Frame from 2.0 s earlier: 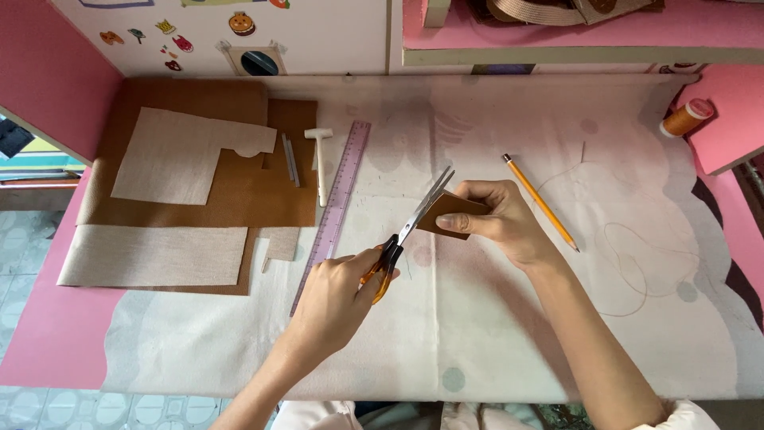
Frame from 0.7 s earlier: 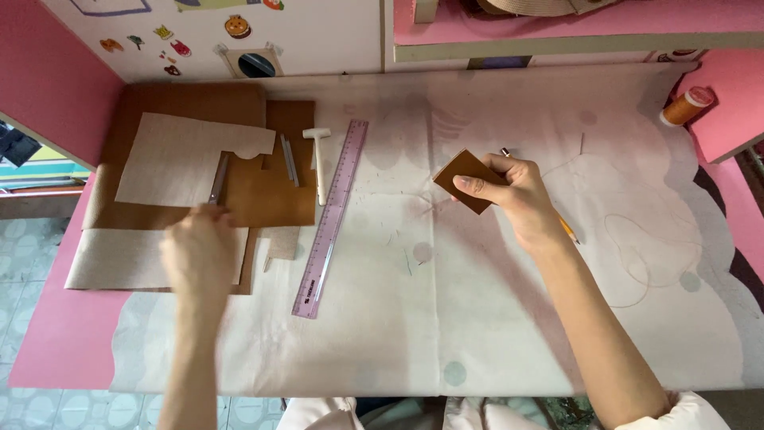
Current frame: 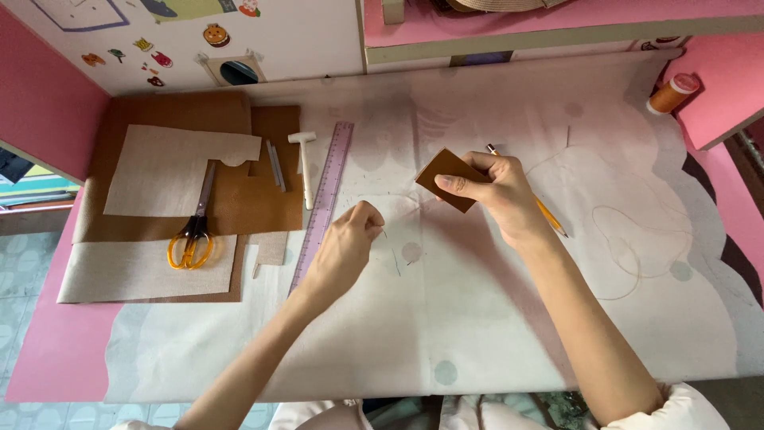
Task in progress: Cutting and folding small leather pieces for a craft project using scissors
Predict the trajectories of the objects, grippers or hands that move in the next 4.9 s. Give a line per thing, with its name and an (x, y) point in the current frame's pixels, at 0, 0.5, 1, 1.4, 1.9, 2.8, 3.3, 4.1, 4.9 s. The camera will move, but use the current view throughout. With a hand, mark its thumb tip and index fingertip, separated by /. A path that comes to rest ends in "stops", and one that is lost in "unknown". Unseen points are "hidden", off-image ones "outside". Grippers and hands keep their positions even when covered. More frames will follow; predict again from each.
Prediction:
small notched brown leather piece: (450, 180) (450, 178) (448, 181) (452, 182) (426, 191) (421, 181) (417, 181) (422, 205) (419, 189)
left hand: (377, 231)/(375, 227) (387, 242)/(381, 243) (410, 265)/(403, 265) (325, 247)/(317, 254) (384, 178)/(407, 201) (384, 181)/(396, 187) (392, 197)/(391, 191) (396, 207)/(396, 207) (396, 193)/(393, 197)
right hand: (429, 183)/(447, 192) (428, 182)/(445, 192) (424, 184)/(441, 193) (432, 184)/(447, 190) (417, 187)/(422, 186) (435, 176)/(436, 174) (431, 176)/(432, 173) (438, 195)/(439, 198) (435, 179)/(446, 190)

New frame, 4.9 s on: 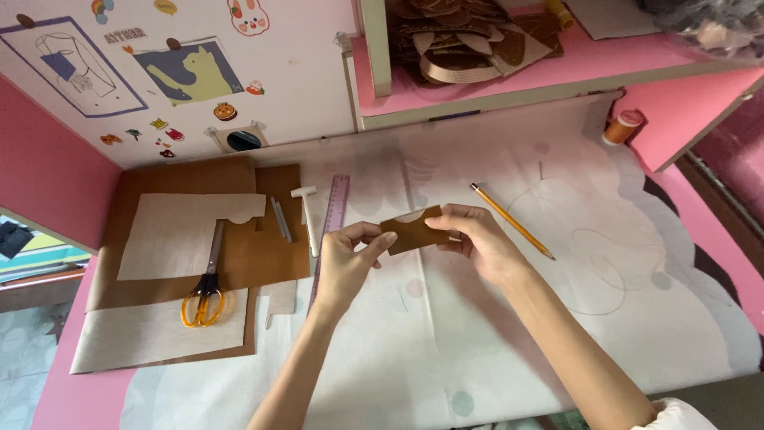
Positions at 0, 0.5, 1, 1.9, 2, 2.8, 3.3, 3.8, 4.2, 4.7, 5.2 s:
orange-handled scissors: (211, 271) (211, 271) (211, 271) (210, 270) (211, 270) (358, 246) (388, 262) stops
small notched brown leather piece: (414, 231) (413, 221) (419, 222) (419, 225) (420, 225) (437, 215) stops
left hand: (394, 235)/(391, 240) (398, 232)/(397, 238) (401, 233)/(397, 233) (212, 302)/(192, 305) (206, 310)/(190, 313) (359, 300)/(377, 271) (376, 305)/(374, 301) (372, 303)/(371, 294) (371, 303)/(371, 298) (367, 300)/(372, 291) (362, 299)/(370, 295)
right hand: (428, 220)/(439, 228) (419, 221)/(425, 234) (420, 222)/(419, 214) (423, 226)/(427, 240) (424, 226)/(426, 238) (440, 215)/(440, 223) (443, 215)/(445, 226) (445, 216)/(441, 223) (444, 216)/(445, 228) stops

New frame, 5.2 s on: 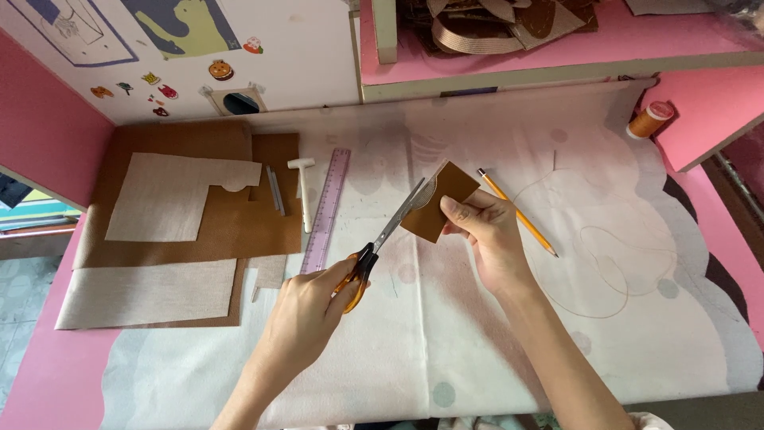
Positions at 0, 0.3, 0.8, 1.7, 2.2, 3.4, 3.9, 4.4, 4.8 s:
small notched brown leather piece: (439, 202) (437, 202) (433, 208) (433, 208) (433, 207) (433, 207) (434, 207) (423, 220) (424, 220)
left hand: (350, 281)/(360, 277) (362, 285)/(363, 282) (368, 281)/(367, 275) (364, 277)/(370, 277) (359, 277)/(364, 281) (353, 278)/(367, 271) (355, 280)/(364, 275) (368, 280)/(372, 256) (366, 284)/(368, 267)
right hand: (442, 201)/(445, 215) (441, 202)/(441, 215) (435, 211)/(436, 220) (435, 212)/(441, 225) (435, 211)/(441, 223) (436, 212)/(440, 222) (434, 211)/(438, 222) (423, 221)/(432, 236) (424, 222)/(430, 233)

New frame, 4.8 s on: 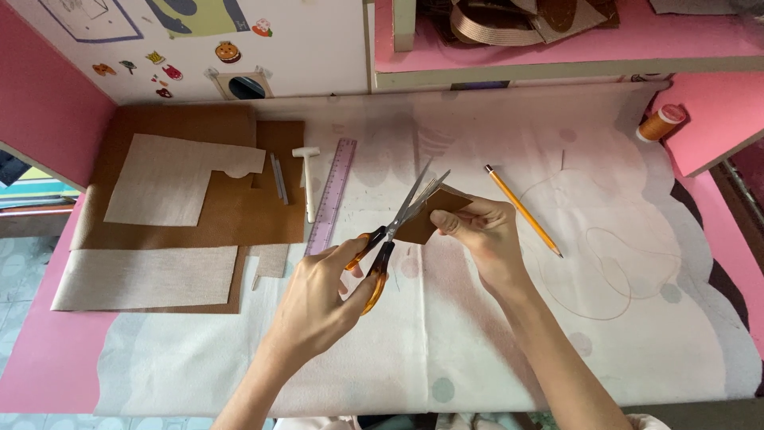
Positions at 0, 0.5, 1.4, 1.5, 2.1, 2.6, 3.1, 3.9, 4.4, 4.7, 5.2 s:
orange-handled scissors: (390, 232) (391, 233) (390, 231) (390, 231) (389, 231) (340, 221) (379, 237) (381, 240) stops
left hand: (372, 276)/(374, 258) (367, 274)/(377, 248) (361, 267)/(373, 259) (361, 267)/(373, 260) (358, 267)/(372, 259) (337, 264)/(339, 241) (365, 283)/(361, 261) (359, 281)/(367, 269) (356, 276)/(362, 279) (351, 275)/(354, 284) (366, 280)/(371, 258)

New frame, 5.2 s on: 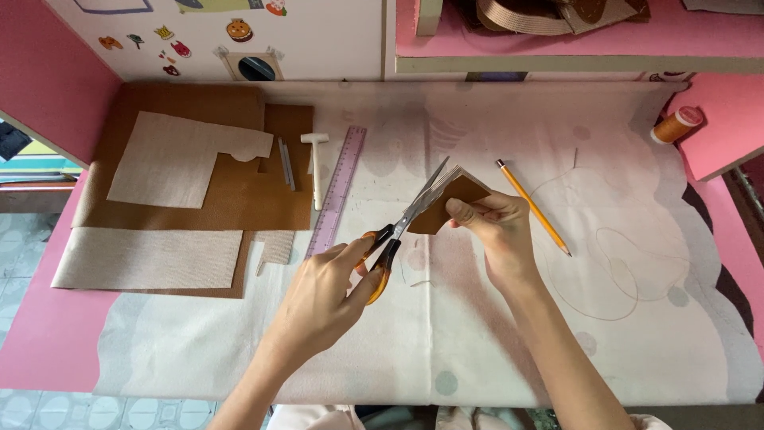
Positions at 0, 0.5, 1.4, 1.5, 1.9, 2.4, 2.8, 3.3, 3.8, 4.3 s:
orange-handled scissors: (398, 229) (398, 224) (393, 222) (386, 219) (329, 204) (198, 202) stops
small notched brown leather piece: (448, 201) (438, 208) (438, 206) (439, 203) (449, 189) (465, 180) (467, 179) (469, 178) (465, 179) (464, 182)
thin leather trimmings: (418, 283) (418, 283) (418, 283) (418, 283) (418, 283) (418, 283) (418, 283) (424, 274) (414, 228) hidden
left hand: (375, 271)/(380, 248) (372, 264)/(383, 241) (373, 261)/(374, 242) (370, 260)/(364, 226) (310, 235)/(298, 219) (238, 234)/(248, 223) (384, 280)/(375, 278) (422, 277)/(412, 275) (410, 249)/(407, 245) (337, 292)/(350, 274)
right hand: (448, 204)/(449, 211) (440, 210)/(443, 218) (440, 211)/(442, 206) (442, 210)/(444, 204) (454, 184)/(456, 185) (470, 180)/(472, 192) (471, 179)/(474, 194) (470, 177)/(477, 198) (469, 180)/(475, 197) (467, 181)/(465, 191)

